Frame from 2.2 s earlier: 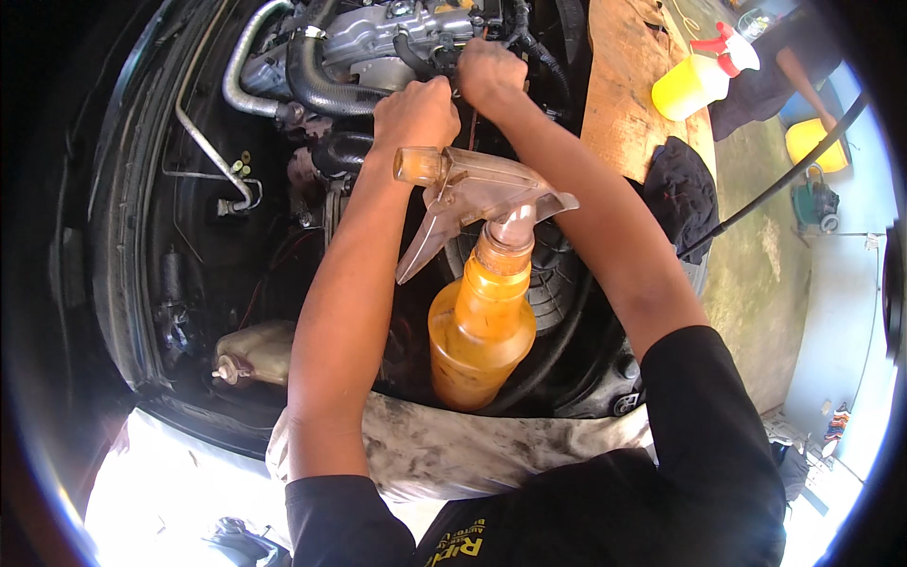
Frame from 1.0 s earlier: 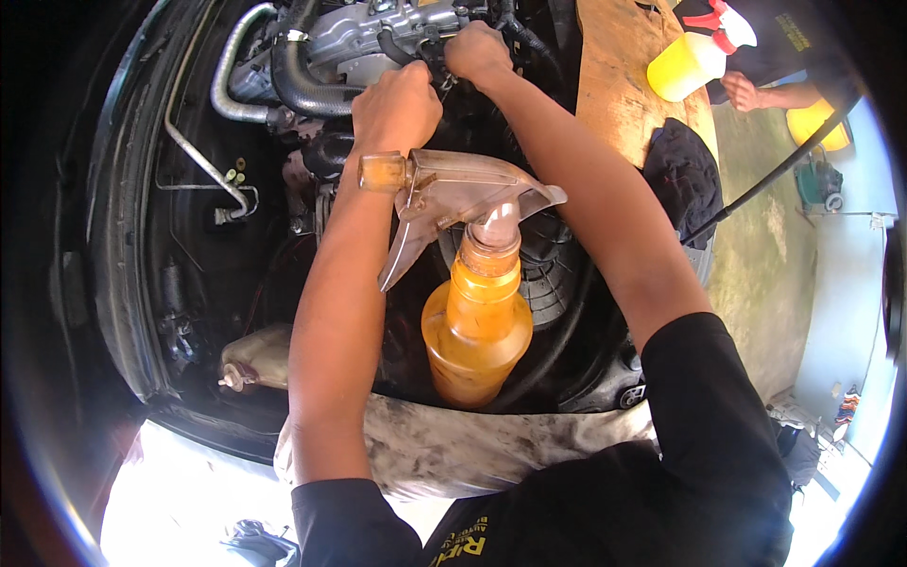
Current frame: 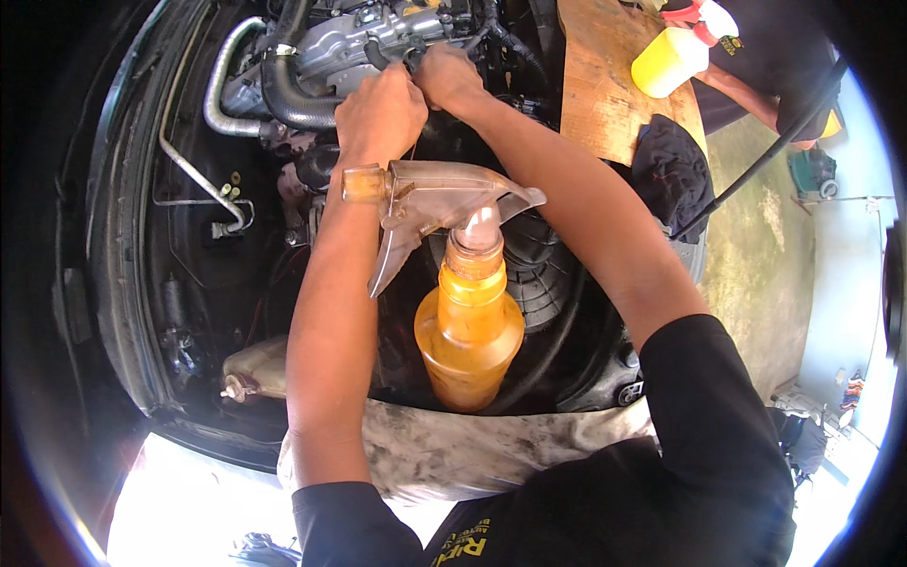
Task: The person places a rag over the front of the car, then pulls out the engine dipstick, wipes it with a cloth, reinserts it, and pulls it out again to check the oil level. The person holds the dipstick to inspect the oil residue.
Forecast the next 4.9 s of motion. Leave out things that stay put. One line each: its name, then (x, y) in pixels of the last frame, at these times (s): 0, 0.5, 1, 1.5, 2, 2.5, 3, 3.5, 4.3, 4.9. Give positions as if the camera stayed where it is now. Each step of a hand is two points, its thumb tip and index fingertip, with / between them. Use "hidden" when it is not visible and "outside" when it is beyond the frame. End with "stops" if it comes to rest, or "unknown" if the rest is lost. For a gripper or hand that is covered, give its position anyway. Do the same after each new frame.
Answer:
thin paintbrush with worn orange handle: (418, 133) (429, 131) (442, 131) (443, 123) (430, 133) (441, 129) (432, 124) (424, 127) (443, 136) (432, 96)
left hand: (408, 85)/(403, 80) (421, 89)/(412, 83) (421, 94)/(412, 85) (417, 96)/(412, 85) (411, 99)/(407, 87) (414, 100)/(407, 90) (420, 101)/(413, 92) (412, 93)/(405, 88) (415, 98)/(410, 90) (424, 94)/(412, 105)
right hand: (420, 77)/(437, 68) (427, 70)/(445, 62) (426, 77)/(433, 68) (433, 66)/(443, 65) (422, 78)/(435, 73) (432, 70)/(443, 64) (428, 61)/(441, 55) (420, 70)/(434, 62) (428, 81)/(437, 77) (425, 65)/(413, 63)

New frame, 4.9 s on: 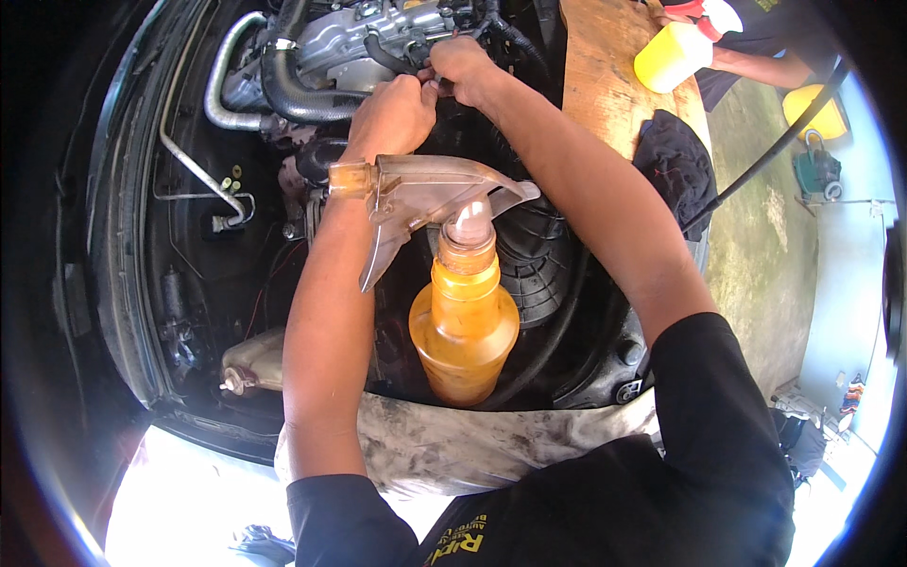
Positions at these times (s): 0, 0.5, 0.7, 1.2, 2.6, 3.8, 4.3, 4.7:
thin paintbrush with worn orange handle: (438, 88) hidden hidden hidden (442, 142) (499, 145) (494, 142) (471, 172)
left hand: (429, 86)/(417, 97) (452, 82)/(440, 97) (433, 83)/(421, 98) (455, 93)/(446, 111) (459, 94)/(467, 108) (471, 107)/(467, 104) (473, 121)/(462, 141) (475, 134)/(459, 140)
right hand: (431, 57)/(419, 55) (440, 56)/(442, 61) (424, 51)/(426, 54) (445, 63)/(455, 62) (447, 68)/(458, 57) (474, 60)/(479, 56) (476, 77)/(491, 86) (459, 79)/(481, 82)

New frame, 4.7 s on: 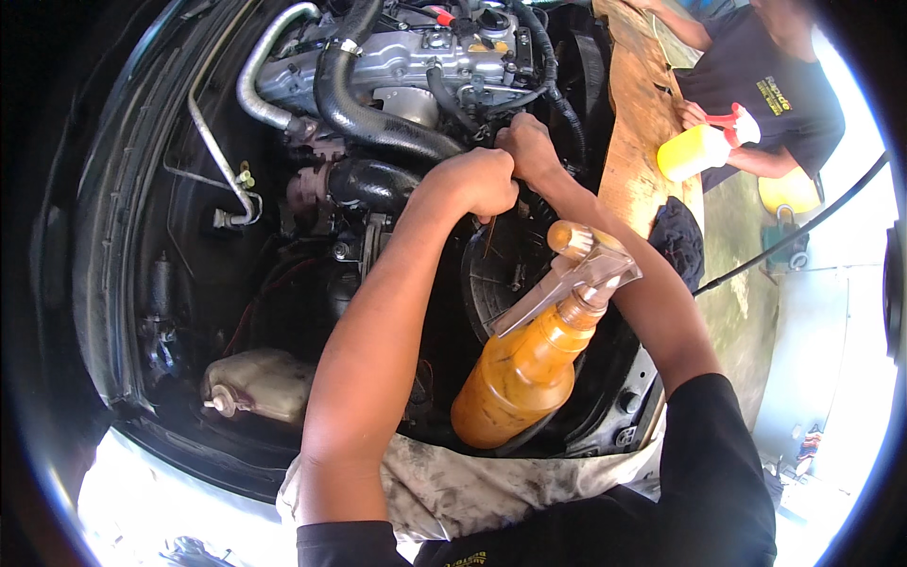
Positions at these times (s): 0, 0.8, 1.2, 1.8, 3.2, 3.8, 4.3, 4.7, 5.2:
thin paintbrush with worn orange handle: (492, 227) (417, 186) (477, 130) (459, 150) (461, 145) (562, 78) (567, 69) (547, 67) (543, 53)
left hand: (510, 192)/(489, 194) (471, 131)/(467, 135) (478, 131)/(477, 127) (484, 122)/(483, 140) (466, 94)/(462, 109) (473, 173)/(464, 165) (479, 173)/(485, 163) (461, 177)/(472, 165) (467, 178)/(476, 165)
right hand: (494, 134)/(511, 140) (487, 101)/(478, 101) (494, 99)/(490, 102) (500, 97)/(493, 97) (501, 94)/(500, 93) (504, 66)/(490, 67) (511, 64)/(504, 64) (491, 63)/(492, 68) (487, 64)/(492, 72)

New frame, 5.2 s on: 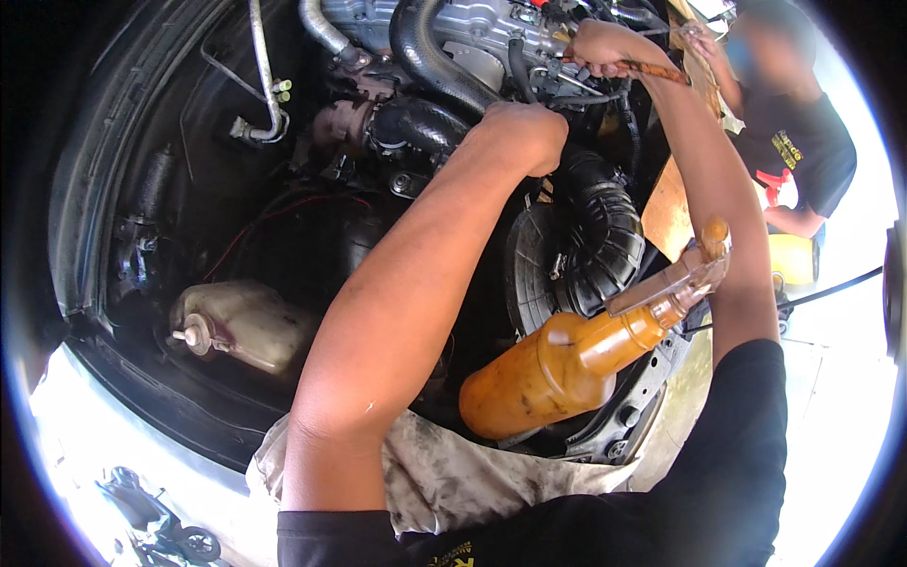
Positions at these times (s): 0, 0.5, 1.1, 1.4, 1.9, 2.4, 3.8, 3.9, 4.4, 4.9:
thin paintbrush with worn orange handle: (632, 67) (641, 82) (631, 71) (623, 71) (622, 88) (571, 56) (548, 62) (556, 57) (591, 59) (628, 18)
right hand: (577, 57)/(577, 66) (584, 60)/(565, 55) (584, 63)/(565, 59) (584, 56)/(561, 45) (574, 46)/(571, 34) (569, 53)/(572, 45) (563, 60)/(552, 52) (567, 53)/(554, 46) (596, 69)/(573, 55) (574, 50)/(575, 46)

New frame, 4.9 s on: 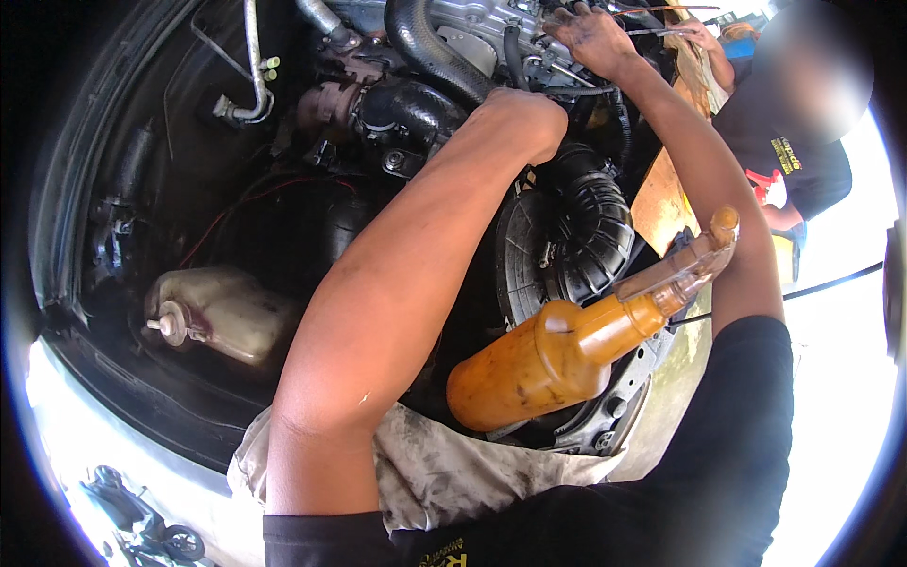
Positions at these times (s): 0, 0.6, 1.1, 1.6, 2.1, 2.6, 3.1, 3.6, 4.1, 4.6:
right hand: (566, 40)/(567, 37) (560, 42)/(564, 38) (557, 40)/(559, 39) (560, 46)/(566, 46) (548, 37)/(554, 36) (542, 30)/(543, 25) (552, 42)/(554, 40) (559, 41)/(561, 40) (553, 36)/(556, 37) (567, 40)/(567, 36)

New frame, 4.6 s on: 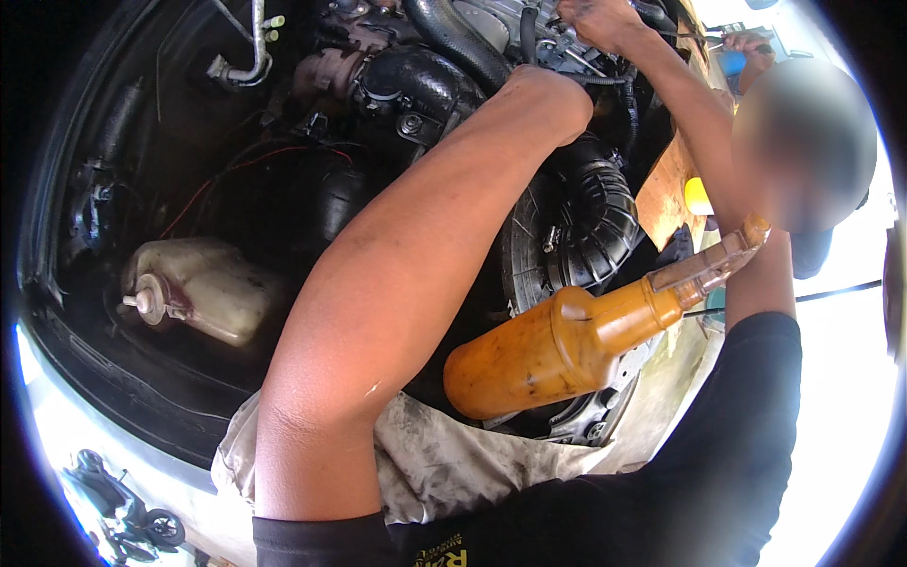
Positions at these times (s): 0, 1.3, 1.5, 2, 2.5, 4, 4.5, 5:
right hand: (575, 26)/(576, 22) (558, 9)/outside (553, 9)/outside (568, 10)/outside (565, 6)/outside (553, 10)/(561, 11) (567, 11)/(570, 6) (576, 20)/outside

